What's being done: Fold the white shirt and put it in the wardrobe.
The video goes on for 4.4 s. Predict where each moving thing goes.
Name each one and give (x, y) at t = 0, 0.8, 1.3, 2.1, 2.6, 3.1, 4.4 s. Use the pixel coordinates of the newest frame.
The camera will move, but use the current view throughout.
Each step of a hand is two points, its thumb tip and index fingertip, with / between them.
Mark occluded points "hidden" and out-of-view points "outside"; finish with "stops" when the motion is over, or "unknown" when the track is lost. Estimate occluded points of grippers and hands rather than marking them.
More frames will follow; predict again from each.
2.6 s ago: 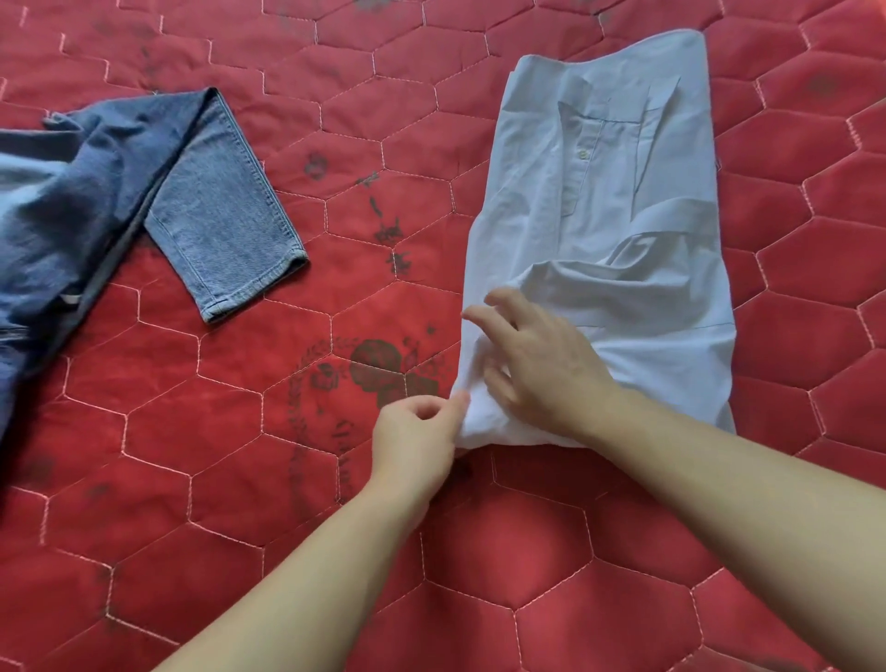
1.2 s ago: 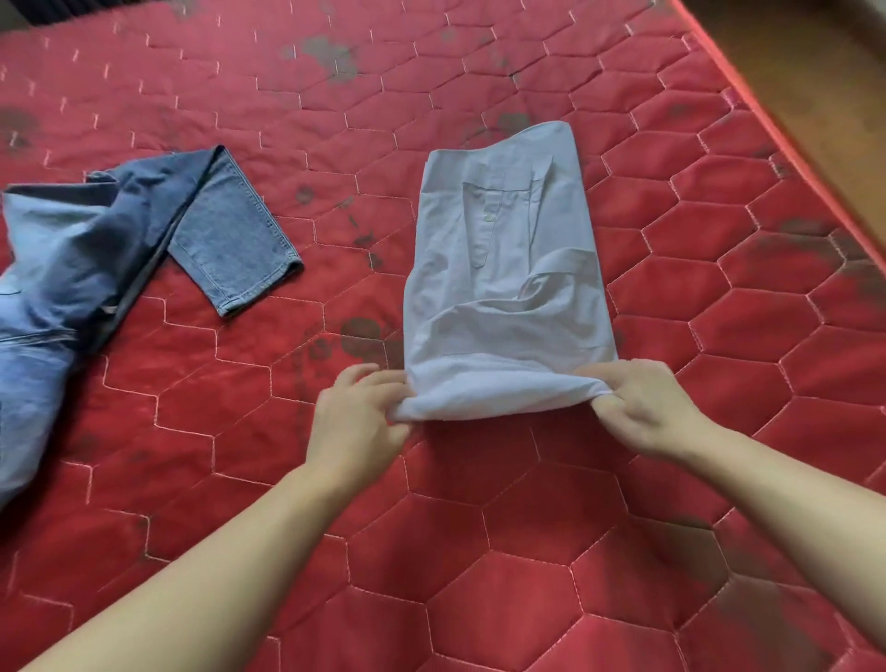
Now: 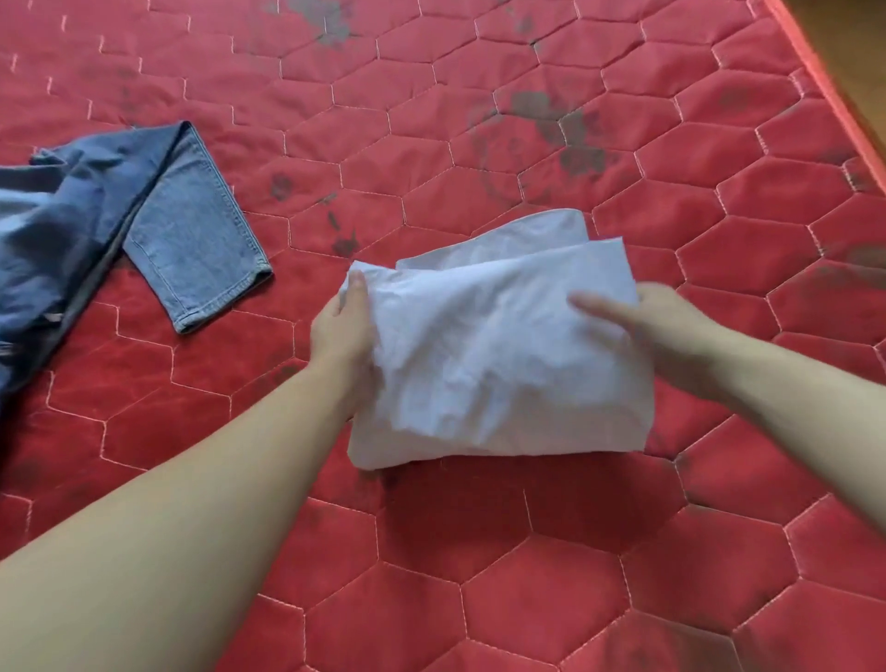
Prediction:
white shirt: (501, 346) (498, 313) (493, 313) (494, 302) (484, 330) (488, 340) (508, 459)
left hand: (367, 265)/(380, 291) (408, 261)/(381, 222) (491, 312)/(448, 250) (439, 354)/(382, 324) (431, 412)/(437, 396) (408, 322)/(429, 336) (395, 441)/(385, 480)
right hand: (564, 304)/(561, 313) (555, 238)/(577, 255) (508, 286)/(523, 236) (498, 367)/(509, 317) (470, 376)/(472, 338) (526, 283)/(539, 313) (575, 426)/(596, 438)

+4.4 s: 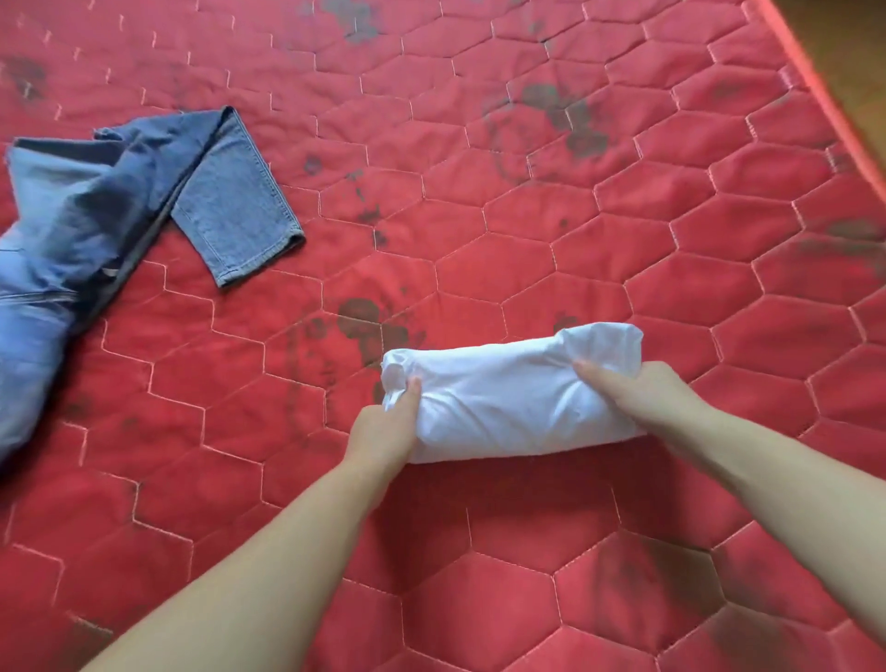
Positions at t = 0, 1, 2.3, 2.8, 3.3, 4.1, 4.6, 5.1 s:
white shirt: (512, 396) (524, 451) hidden hidden hidden hidden hidden hidden
left hand: (412, 376)/(401, 418) (495, 439)/(440, 427) unknown
right hand: (572, 365)/(592, 383) (598, 404)/(650, 384) unknown

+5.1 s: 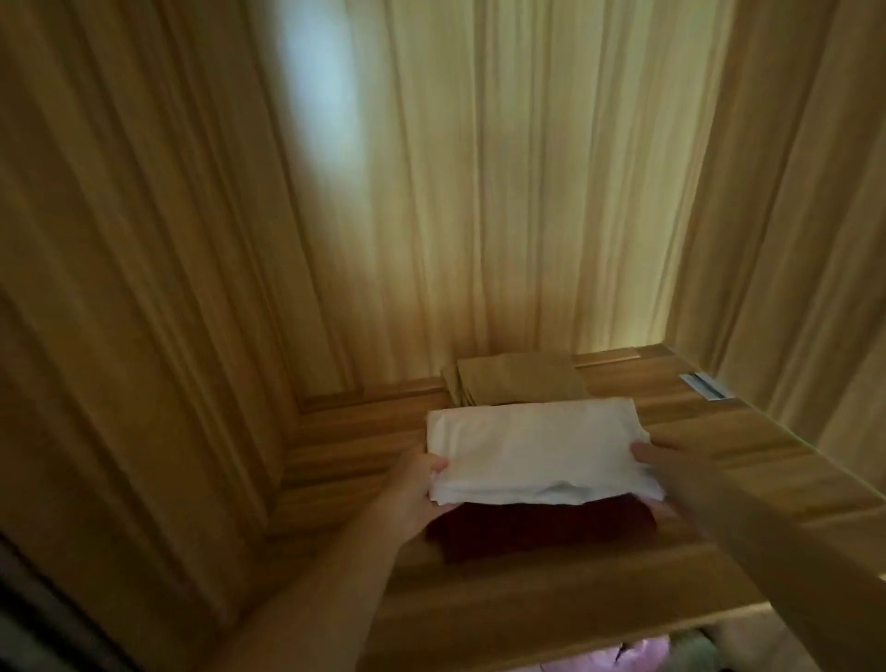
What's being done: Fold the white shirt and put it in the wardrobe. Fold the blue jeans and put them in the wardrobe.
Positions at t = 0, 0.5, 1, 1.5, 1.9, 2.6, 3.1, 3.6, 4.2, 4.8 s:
left hand: (454, 469)/(449, 446) (457, 438)/(454, 444) (452, 443)/(438, 425) (510, 523)/(515, 466) outside unknown
right hand: (629, 446)/(625, 447) (594, 426)/(602, 438) (595, 423)/(610, 423) (676, 517)/(669, 450) outside unknown

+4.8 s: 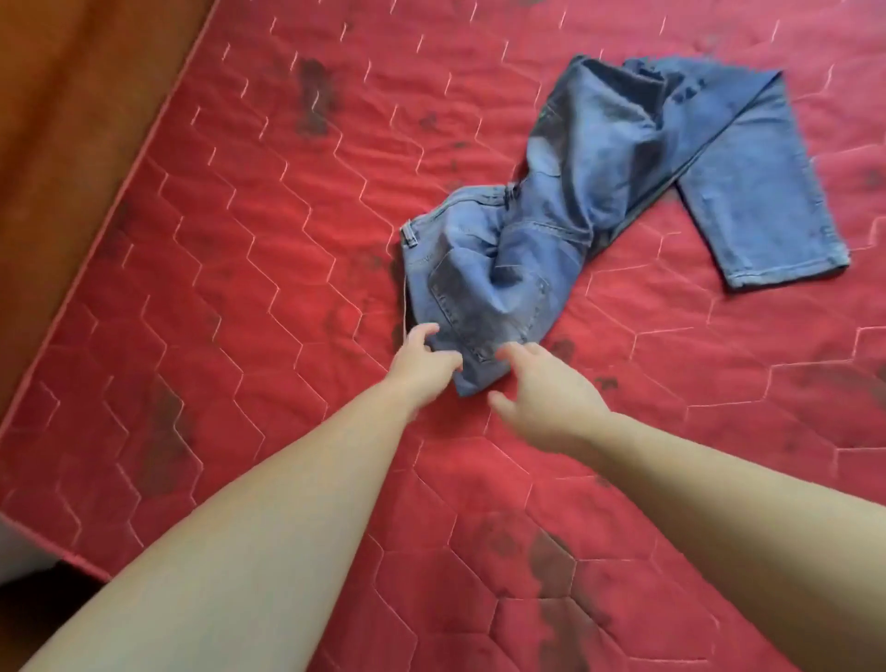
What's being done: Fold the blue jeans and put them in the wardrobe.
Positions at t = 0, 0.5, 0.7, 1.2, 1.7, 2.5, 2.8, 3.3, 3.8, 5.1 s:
blue jeans: (588, 187) (568, 201) (566, 241) (637, 412) (802, 496) hidden hidden hidden hidden (820, 436)
left hand: (457, 363)/(438, 325) (499, 352)/(490, 322) (536, 404)/(539, 343) (634, 448)/(609, 449) (750, 608)/(857, 533) unknown
right hand: (489, 391)/(496, 356) (502, 377)/(518, 329) (512, 339)/(552, 288) (644, 537)/(641, 536) outside/(812, 471) unknown

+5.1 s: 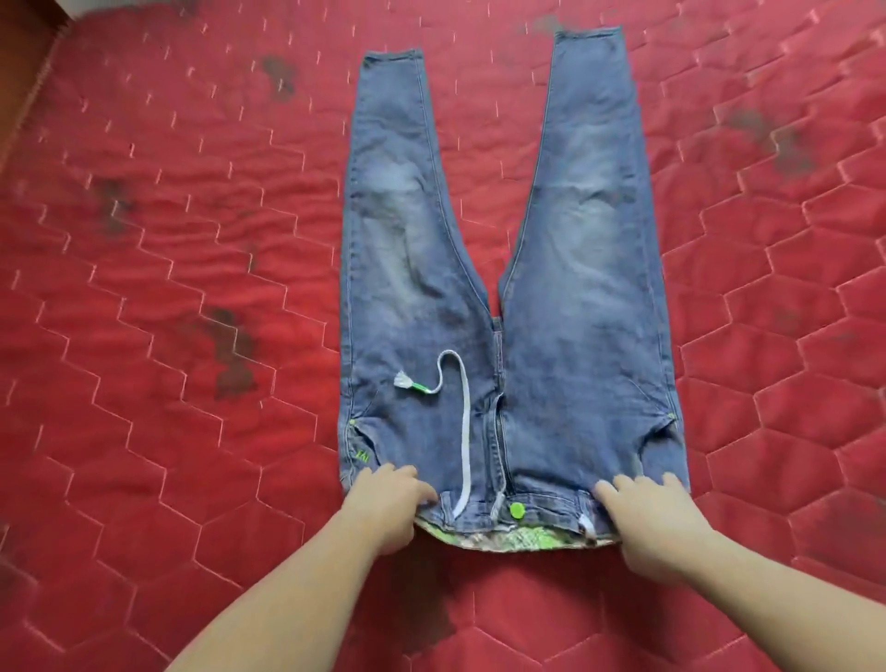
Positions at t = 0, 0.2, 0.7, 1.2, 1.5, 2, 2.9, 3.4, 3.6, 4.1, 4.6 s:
blue jeans: (501, 333) (503, 372) (497, 391) (492, 303) (487, 311) (488, 312) (507, 437) (518, 338) (510, 315) (508, 317) (508, 305)
left hand: (404, 509)/(437, 497) (400, 562)/(418, 561) (395, 394)/(401, 386) (395, 270)/(396, 235) (462, 353)/(451, 312) (465, 432)/(467, 370) (423, 430)/(424, 427) (427, 280)/(445, 277) (425, 254)/(442, 244) (469, 332)/(461, 298) (424, 362)/(451, 348)
right hand: (629, 523)/(604, 494) (644, 575)/(636, 585) (622, 404)/(616, 407) (577, 288)/(579, 238) (508, 349)/(520, 317) (544, 432)/(538, 386) (636, 448)/(626, 453) (592, 285)/(588, 286) (578, 248)/(573, 246) (519, 342)/(533, 314) (585, 364)/(569, 351)

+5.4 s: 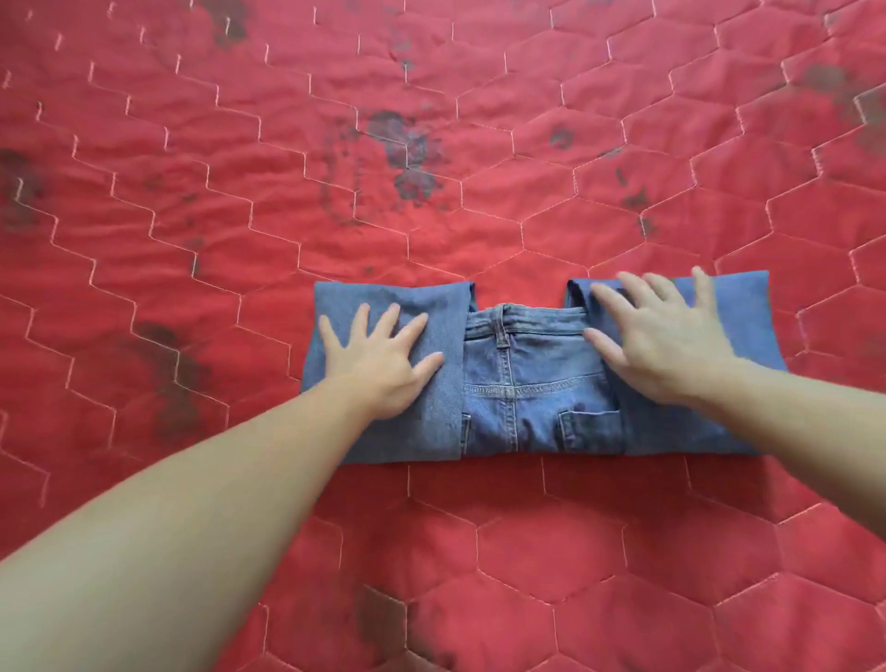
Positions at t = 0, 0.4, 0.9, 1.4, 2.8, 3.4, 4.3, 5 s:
blue jeans: (533, 374) (542, 374) (539, 375) (516, 375) (398, 375) (429, 352) hidden hidden
left hand: (440, 350)/(424, 310) (507, 386)/(488, 328) (539, 385)/(494, 327) (565, 372)/(525, 306) (349, 376)/(349, 398) (368, 357)/(386, 371) unknown
right hand: (590, 329)/(599, 293) (630, 358)/(641, 321) (740, 380)/(775, 429) (621, 330)/(676, 288) (434, 366)/(478, 368) (493, 311)/(497, 336) unknown

